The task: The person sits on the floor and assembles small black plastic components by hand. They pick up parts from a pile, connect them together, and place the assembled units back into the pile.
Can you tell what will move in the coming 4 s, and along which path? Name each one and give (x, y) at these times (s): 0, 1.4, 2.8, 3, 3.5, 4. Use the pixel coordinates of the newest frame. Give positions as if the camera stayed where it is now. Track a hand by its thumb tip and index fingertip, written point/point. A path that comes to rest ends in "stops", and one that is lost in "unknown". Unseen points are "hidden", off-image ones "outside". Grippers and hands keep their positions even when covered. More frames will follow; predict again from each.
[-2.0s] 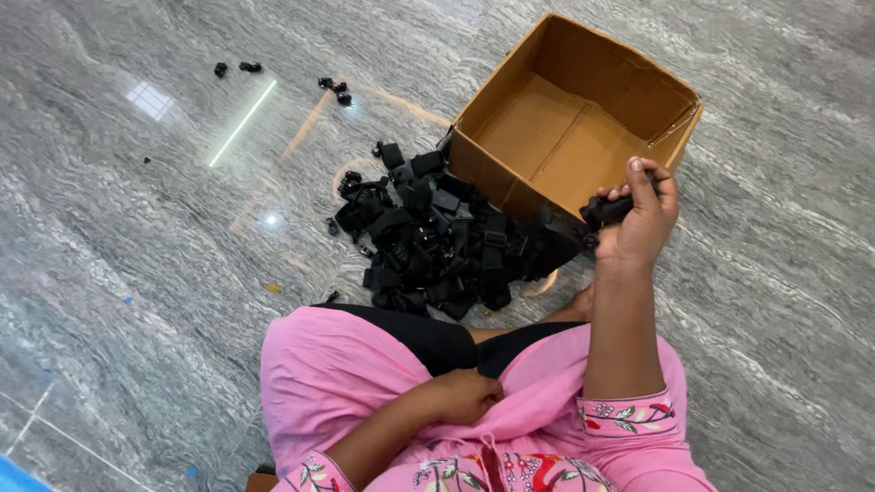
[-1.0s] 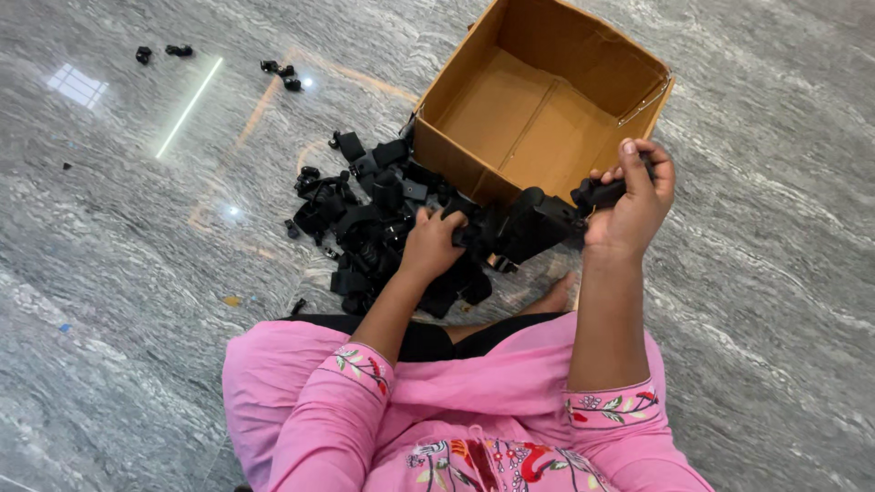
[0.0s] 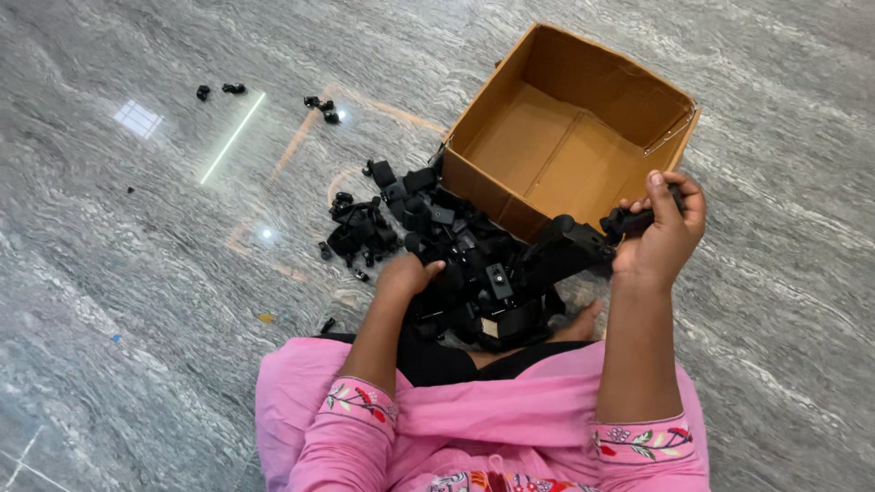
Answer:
black phone holder with handle: (596, 238) (578, 238) (566, 237) stops
pile of black plastic parts: (458, 267) (479, 288) (470, 283) stops
left hand: (440, 262)/(410, 264) (488, 283)/(491, 254) (377, 197)/(368, 190) (364, 203)/(361, 175) (382, 201)/(386, 186) (397, 206)/(395, 208)
right hand: (655, 175)/(667, 180) (605, 183)/(620, 184) (591, 184)/(606, 184) (589, 185)/(603, 184) (582, 185)/(597, 183) (582, 182)/(595, 181)

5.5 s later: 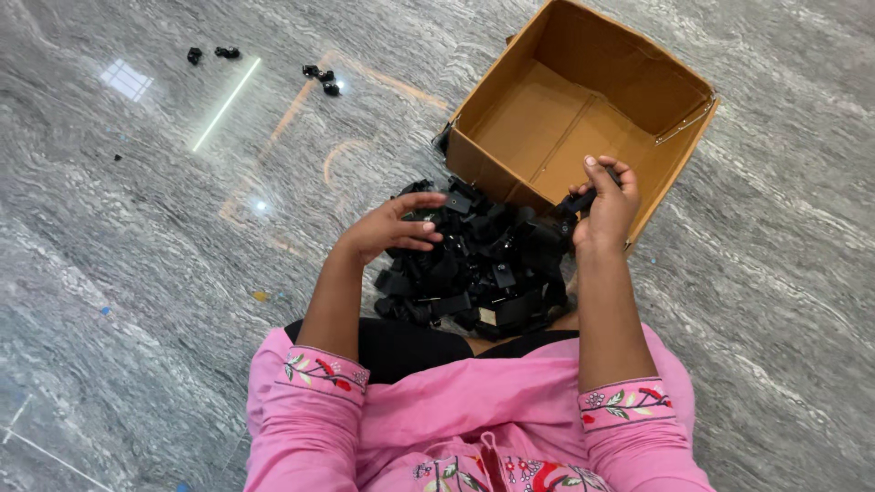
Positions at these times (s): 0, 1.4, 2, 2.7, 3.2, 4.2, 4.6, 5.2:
black phone holder with handle: (563, 219) (560, 210) (564, 222) (527, 248) (527, 248) (525, 251) (533, 258) (559, 334)
left hand: (421, 227)/(429, 206) (380, 227)/(372, 225) (465, 220)/(461, 235) (461, 237)/(451, 239) (456, 186)/(451, 192) (490, 196)/(492, 183) (489, 201)/(478, 189) (507, 266)/(502, 253)
right hand: (590, 159)/(604, 160) (582, 157)/(593, 158) (578, 167)/(583, 155) (471, 234)/(471, 230) (479, 211)/(484, 208) (503, 191)/(505, 194) (500, 188)/(506, 184) (523, 257)/(518, 237)

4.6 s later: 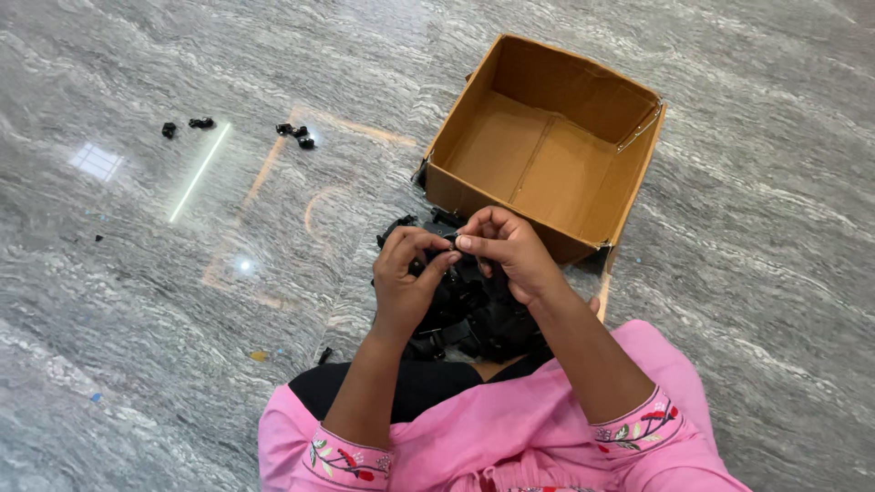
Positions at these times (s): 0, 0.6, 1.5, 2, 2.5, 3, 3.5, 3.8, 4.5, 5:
black phone holder with handle: (506, 307) (542, 389) (554, 291) (564, 284) (560, 276) (551, 282) (549, 309) (557, 323) (607, 305) (564, 349)
tiny metal screw adapter: hidden hidden hidden hidden hidden hidden (495, 290) (502, 315) (518, 350) (520, 351)
left hand: (455, 254)/(442, 245) (480, 324)/(472, 314) (457, 335)/(457, 329) (459, 344)/(459, 342) (465, 345)/(466, 344) (479, 288)/(472, 290) (494, 303)/(490, 284) (503, 326)/(498, 309) (517, 364)/(510, 345) (520, 362)/(514, 347)
right hand: (465, 239)/(470, 233) (496, 310)/(488, 289) (561, 214)/(549, 223) (587, 207)/(574, 214) (574, 203)/(563, 209) (542, 228)/(534, 223) (522, 303)/(525, 283) (525, 324)/(530, 303) (542, 348)/(549, 349) (541, 360)/(544, 338)

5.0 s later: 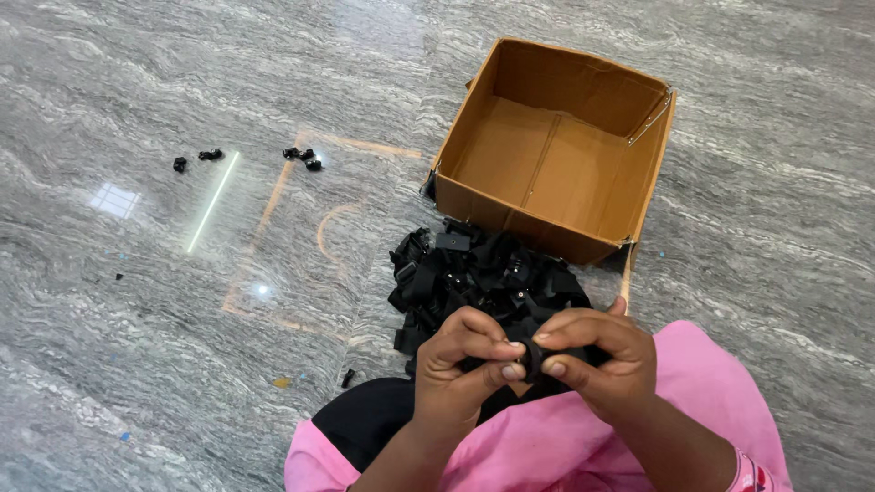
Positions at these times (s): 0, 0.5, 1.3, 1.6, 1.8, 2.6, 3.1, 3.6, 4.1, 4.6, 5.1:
black phone holder with handle: (567, 354) (551, 367) (570, 342) (549, 352) (554, 348) (565, 341) (567, 339) (582, 302) (616, 292) (560, 343) (626, 280)
tiny metal screw adapter: (521, 359) (521, 355) (521, 349) (518, 339) (516, 335) (510, 328) (511, 330) (515, 335) (507, 334) (513, 334) (508, 315)
left hand: (523, 371)/(515, 356) (517, 355)/(516, 340) (520, 356)/(513, 340) (516, 345)/(508, 331) (510, 343)/(500, 333) (506, 339)/(501, 331) (506, 339)/(502, 323) (512, 341)/(505, 327) (504, 341)/(499, 332) (513, 340)/(501, 333) (491, 332)/(488, 332)
right hand: (545, 367)/(546, 343) (553, 342)/(541, 329) (548, 354)/(551, 333) (545, 343)/(541, 325) (544, 342)/(541, 322) (536, 340)/(542, 319) (533, 339)/(541, 321) (536, 340)/(542, 327) (540, 337)/(533, 338) (536, 340)/(534, 321) (528, 346)/(519, 331)

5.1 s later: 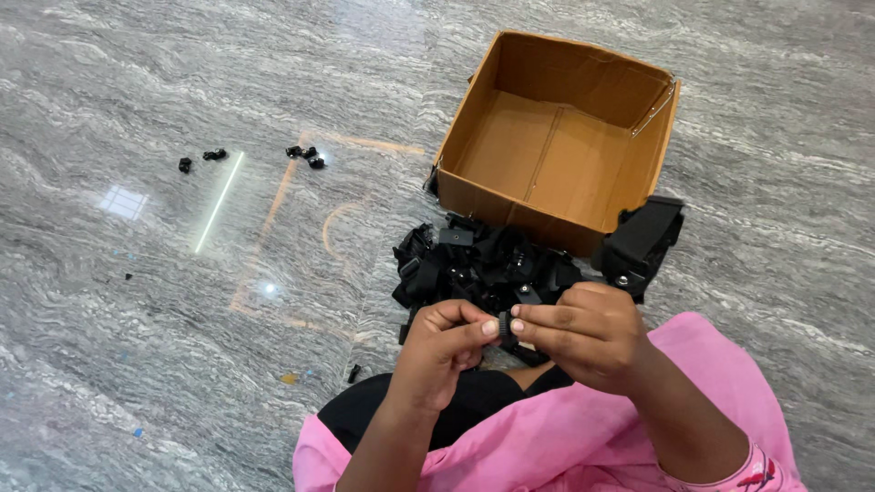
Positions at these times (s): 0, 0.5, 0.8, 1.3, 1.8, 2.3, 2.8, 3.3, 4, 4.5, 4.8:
black phone holder with handle: (626, 271) (536, 333) (550, 325) (539, 335) (548, 315) (561, 313) (557, 323) (567, 320) (567, 323) (548, 331) (558, 285)
small black screw connector: hidden hidden hidden hidden (471, 294) (477, 295) (478, 300) (493, 315) (499, 317) (449, 279) (321, 373)
tiny metal screw adapter: (508, 308) (505, 294) (506, 298) (508, 306) (512, 284) (512, 299) (504, 308) (513, 307) (511, 291) (510, 282) (535, 215)
left hand: (491, 325)/(488, 326) (497, 305)/(490, 290) (502, 315)/(503, 303) (503, 313)/(492, 301) (466, 297)/(474, 260) (476, 297)/(479, 258) (492, 307)/(485, 282) (510, 328)/(499, 299) (501, 325)/(492, 323) (449, 289)/(437, 258) (288, 351)/(316, 333)
right hand: (528, 339)/(518, 324) (532, 299)/(526, 283) (533, 311)/(526, 294) (533, 310)/(529, 294) (534, 291)/(534, 277) (535, 309)/(538, 289) (527, 320)/(532, 299) (538, 317)/(541, 298) (532, 318)/(536, 302) (533, 268)/(522, 268) (558, 212)/(549, 215)

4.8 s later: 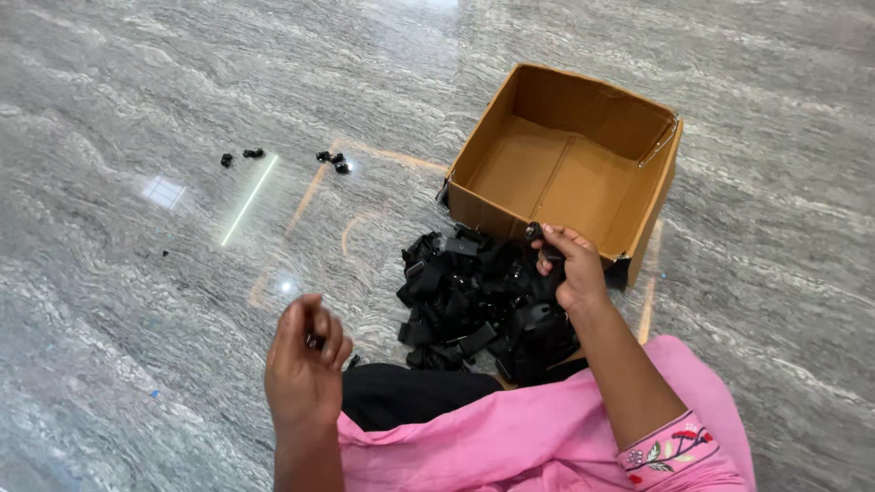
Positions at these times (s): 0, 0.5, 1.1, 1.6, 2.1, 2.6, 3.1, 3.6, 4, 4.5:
black phone holder with handle: (544, 298) (545, 300) (547, 312) (529, 309) (520, 318) (519, 339) (457, 316) (469, 333) (476, 343) (479, 348)
left hand: (289, 316)/(316, 305) (312, 440)/(305, 428) (454, 304)/(459, 278) (485, 325)/(503, 295) (533, 371)/(506, 299) (505, 348)/(511, 317) (426, 319)/(444, 295) (475, 330)/(472, 332) (484, 342)/(478, 347) (487, 340)/(482, 353)
right hand: (549, 229)/(542, 232) (556, 233)/(550, 236) (567, 235)/(548, 242) (594, 232)/(576, 240) (568, 255)/(557, 259) (545, 258)/(537, 267) (459, 349)/(483, 332) (487, 314)/(497, 285) (490, 302)/(496, 293) (538, 262)/(526, 264)

